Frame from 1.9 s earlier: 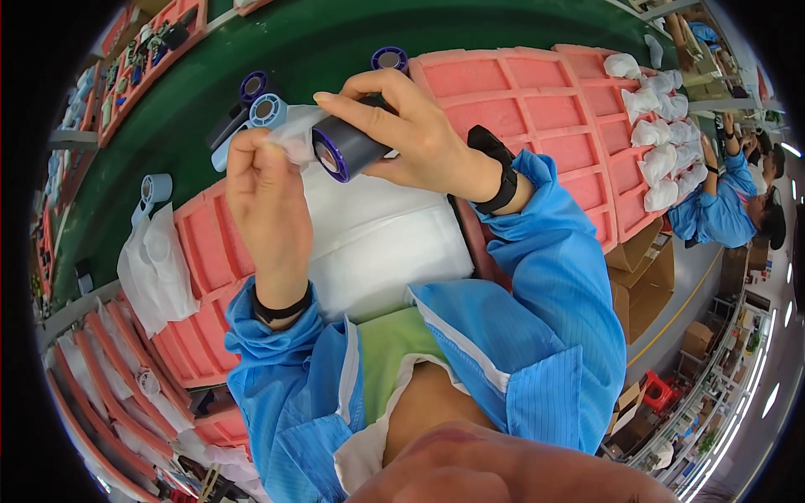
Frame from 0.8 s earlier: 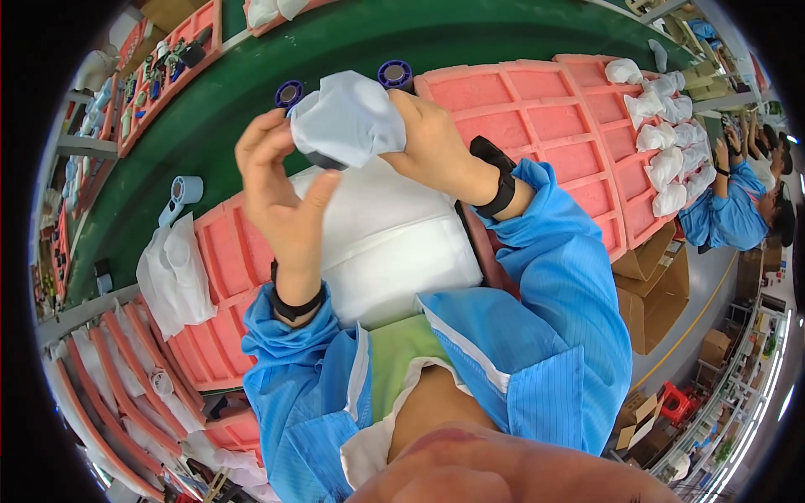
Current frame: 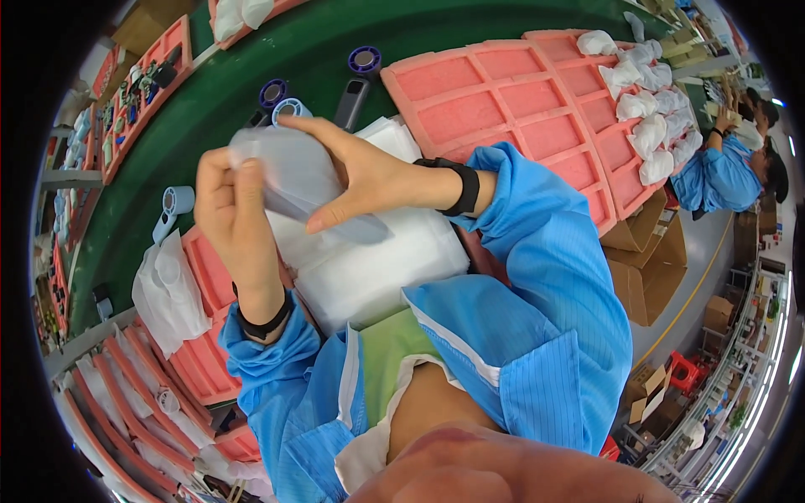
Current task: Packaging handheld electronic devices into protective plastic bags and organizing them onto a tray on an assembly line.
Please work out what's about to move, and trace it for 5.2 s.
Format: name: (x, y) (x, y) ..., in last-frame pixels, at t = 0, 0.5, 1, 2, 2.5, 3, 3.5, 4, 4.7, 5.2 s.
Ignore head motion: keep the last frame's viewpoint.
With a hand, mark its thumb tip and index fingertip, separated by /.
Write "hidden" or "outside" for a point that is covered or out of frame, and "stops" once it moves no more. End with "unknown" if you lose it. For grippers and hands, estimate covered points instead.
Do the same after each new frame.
dark gray and purple handheld fan: (299, 179) (517, 45) (524, 59) stops
dark gray and purple handheld fan: (356, 88) (356, 88) (362, 81) (290, 165) (285, 138) (293, 184) (288, 155) (324, 183) (552, 94) (562, 93)
dark gray and purple handheld fan: (268, 101) (268, 101) (268, 101) (268, 101) (268, 101) (268, 101) (268, 101) (268, 101) (268, 101) (347, 67)
translucent plastic bag: (299, 179) (517, 45) (524, 59) stops
translucent plastic bag: hidden hidden hidden (257, 161) (274, 141) (298, 177) (288, 150) (321, 181) (553, 94) (562, 93)
left hand: (255, 158)/(252, 152) (388, 144)/(377, 133) (396, 165)/(386, 157) (247, 146)/(258, 139) (345, 174)/(337, 144) (329, 217)/(291, 163) (339, 190)/(299, 182) (283, 177)/(270, 179) (396, 165)/(383, 160) (393, 165)/(384, 162)
right hand: (304, 219)/(278, 145) (519, 24)/(526, 22) (379, 67)/(371, 36) (344, 160)/(307, 119) (330, 141)/(316, 84) (339, 190)/(305, 136) (332, 180)/(306, 118) (356, 238)/(310, 175) (562, 84)/(584, 89) (377, 56)/(368, 29)

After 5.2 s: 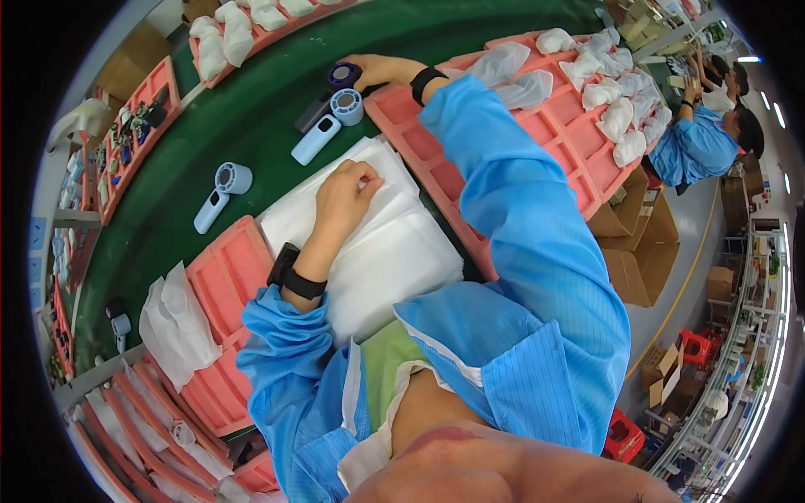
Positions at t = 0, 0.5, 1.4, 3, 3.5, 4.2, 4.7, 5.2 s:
dark gray and purple handheld fan: (328, 96) (401, 71) (348, 176) (351, 167) (344, 149) (333, 152) (341, 155) (452, 138)
translucent plastic bag: hidden (347, 180) (306, 165) (336, 164) (357, 140) (344, 146) (344, 154) (458, 138)
left hand: (379, 182)/(371, 180) (346, 171)/(342, 172) (309, 176)/(308, 167) (370, 193)/(336, 147) (352, 212)/(309, 169) (297, 185)/(271, 185) (317, 187)/(301, 187) (313, 171)/(310, 166)
right hand: (353, 83)/(342, 59) (433, 72)/(422, 33) (351, 188)/(323, 142) (354, 196)/(357, 138) (363, 194)/(345, 144) (360, 196)/(339, 170) (356, 194)/(335, 145) (412, 150)/(410, 99)

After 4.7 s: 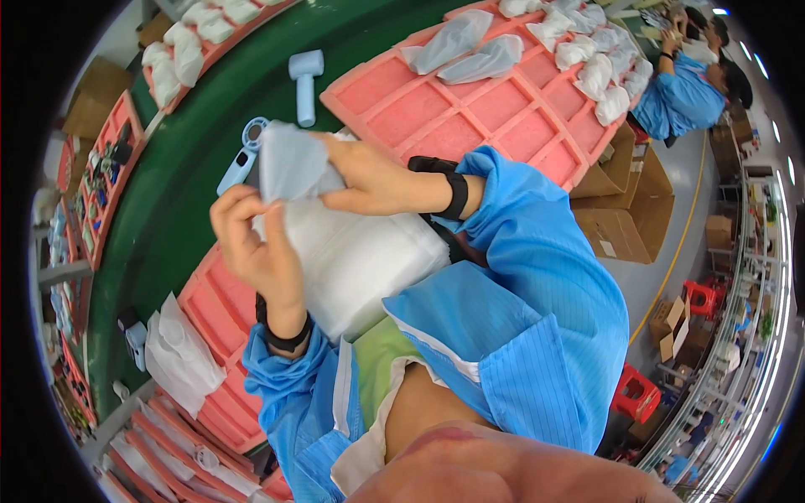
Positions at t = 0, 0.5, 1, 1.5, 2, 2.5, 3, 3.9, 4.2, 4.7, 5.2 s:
dark gray and purple handheld fan: (297, 163) (401, 128) (521, 96) (511, 84) stops
light blue handheld fan: (306, 86) (306, 86) (306, 86) (321, 72) (320, 83) (250, 200) (229, 174) (195, 224) (196, 197) (302, 13) (317, 24)
light blue handheld fan: (245, 153) (245, 153) (245, 153) (245, 153) (245, 153) (245, 153) (245, 153) (245, 153) (245, 153) (245, 153) (308, 100)
translucent plastic bag: (297, 163) (401, 128) (521, 96) (511, 84) stops
translucent plastic bag: hidden hidden hidden hidden (290, 197) (201, 220) (197, 201) (190, 214) (192, 197) (291, 16) (317, 24)
left hand: (283, 198)/(266, 202) (274, 183)/(272, 178) (347, 183)/(334, 179) (349, 178)/(340, 177) (311, 178)/(306, 178) (214, 206)/(212, 197) (298, 202)/(280, 177) (261, 212)/(220, 217) (258, 206)/(238, 218) (300, 177)/(287, 172) (352, 180)/(338, 178)
right hand: (327, 196)/(297, 149) (375, 142)/(366, 87) (501, 63)/(526, 48) (314, 63)/(330, 47) (357, 67)/(344, 24) (287, 196)/(242, 165) (276, 175)/(245, 124) (286, 177)/(264, 154) (285, 183)/(271, 153) (335, 38)/(348, 27) (333, 82)/(331, 60)

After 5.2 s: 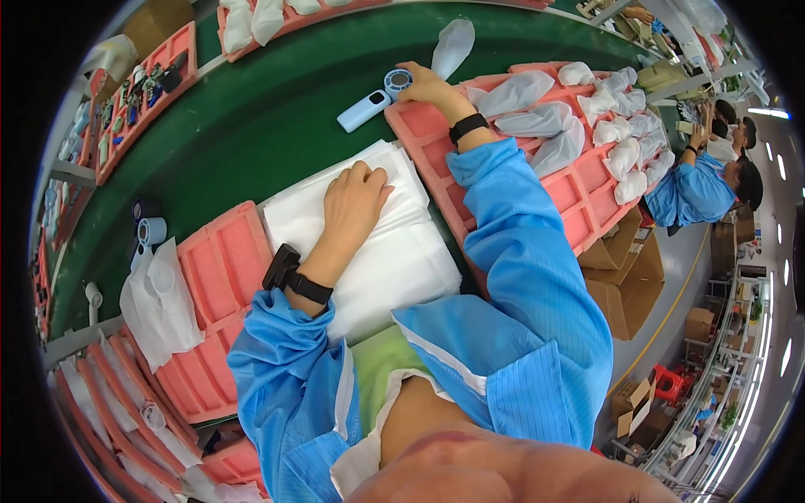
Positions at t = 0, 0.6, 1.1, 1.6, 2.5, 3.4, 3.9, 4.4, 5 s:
light blue handheld fan: (376, 102) (422, 94) (326, 151) (340, 130) (306, 140) (448, 47) stops
light blue handheld fan: (148, 236) (148, 236) (148, 236) (148, 236) (148, 236) (177, 214) (353, 104) (460, 84) (339, 158)
translucent plastic bag: hidden (361, 164) (298, 143) (333, 131) (314, 138) (448, 47) stops
translucent plastic bag: hidden hidden hidden hidden hidden hidden hidden (381, 180) (286, 146)
left hand: (390, 190)/(378, 184) (352, 163)/(345, 168) (284, 154)/(280, 140) (341, 183)/(342, 151) (318, 169)/(292, 160) (206, 191)/(174, 189) (365, 150)/(332, 113) (371, 176)/(366, 174) (256, 154)/(259, 151)
right hand: (394, 94)/(397, 74) (443, 99)/(442, 53) (340, 170)/(313, 121) (336, 154)/(335, 96) (334, 166)/(336, 127) (377, 90)/(377, 67) (343, 131)/(346, 83) (446, 100)/(443, 53) (347, 176)/(307, 134)

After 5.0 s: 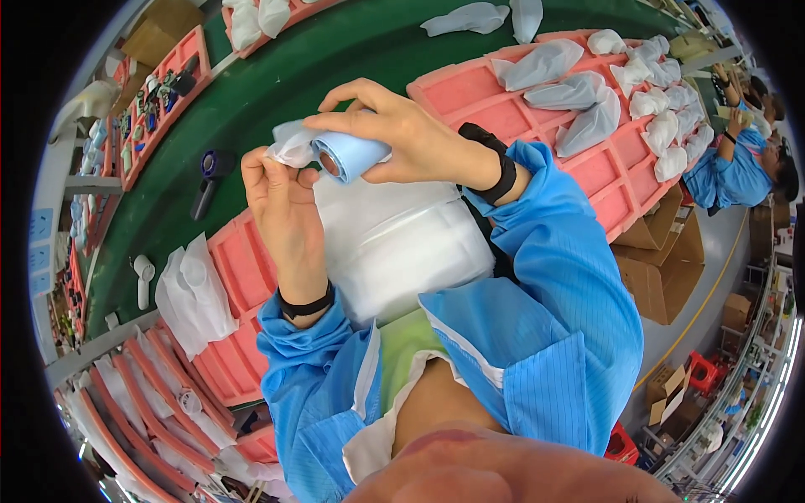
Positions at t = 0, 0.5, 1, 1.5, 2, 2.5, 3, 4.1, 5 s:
light blue handheld fan: (345, 152) (358, 116) (324, 172) (332, 121) (427, 43) (515, 23) stops
dark gray and purple handheld fan: (210, 180) (210, 180) (210, 180) (210, 180) (233, 155) (364, 107) (444, 60) (361, 135) (318, 156)
translucent plastic bag: (293, 143) (340, 117) (326, 167) (337, 119) (425, 46) (515, 23) stops
translucent plastic bag: hidden hidden hidden hidden hidden hidden hidden (337, 125) (326, 142)
left hand: (266, 153)/(270, 149) (362, 172)/(361, 144) (331, 198)/(299, 166) (349, 160)/(333, 161) (239, 165)/(218, 163) (355, 137)/(331, 103) (407, 164)/(397, 161) (370, 186)/(374, 172) (352, 169)/(309, 148)
right hand: (364, 164)/(314, 128) (354, 142)/(343, 75) (352, 198)/(319, 140) (352, 167)/(341, 138) (414, 48)/(416, 46) (374, 134)/(352, 83) (437, 73)/(441, 22) (358, 151)/(337, 91) (358, 154)/(351, 117)

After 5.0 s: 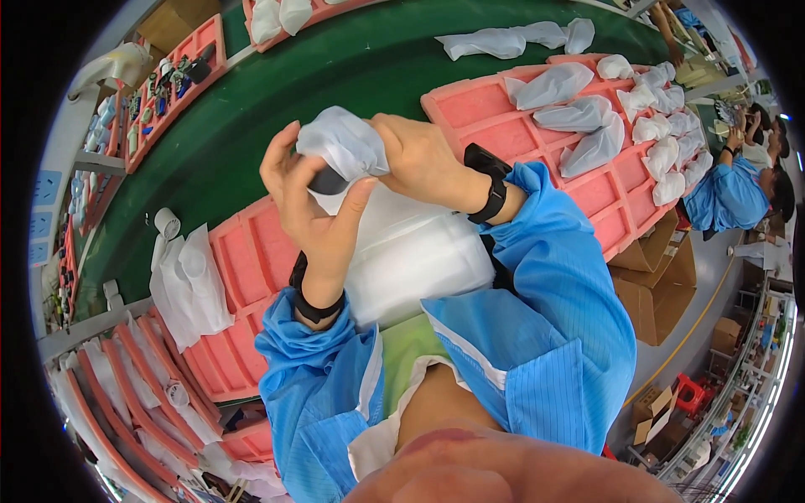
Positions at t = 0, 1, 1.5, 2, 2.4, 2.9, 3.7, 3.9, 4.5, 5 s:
dark gray and purple handheld fan: (337, 156) (435, 63) (448, 58) (436, 65) (428, 71) (580, 184) (609, 186) stops
white handheld fan: (165, 233) (165, 233) (178, 208) (183, 201) (206, 150) (303, 154) (423, 71) (427, 80) (446, 102) (383, 140)
translucent plastic bag: (345, 142) (426, 67) (444, 60) (428, 67) (419, 74) (577, 185) (609, 186) stops
translucent plastic bag: hidden hidden hidden hidden hidden hidden hidden hidden (363, 146) (349, 133)
left hand: (367, 171)/(328, 147) (205, 145)/(171, 145) (189, 210)/(167, 206) (176, 217)/(167, 217) (203, 173)/(187, 163) (272, 169)/(263, 146) (423, 156)/(406, 149) (421, 171)/(414, 165) (337, 140)/(340, 138) (329, 159)/(331, 145)
right hand: (371, 158)/(368, 121) (423, 75)/(418, 69) (387, 108)/(379, 87) (440, 61)/(436, 46) (446, 71)/(432, 53) (601, 189)/(592, 168) (428, 79)/(440, 40) (432, 85)/(437, 47) (432, 137)/(420, 76) (374, 158)/(343, 128)

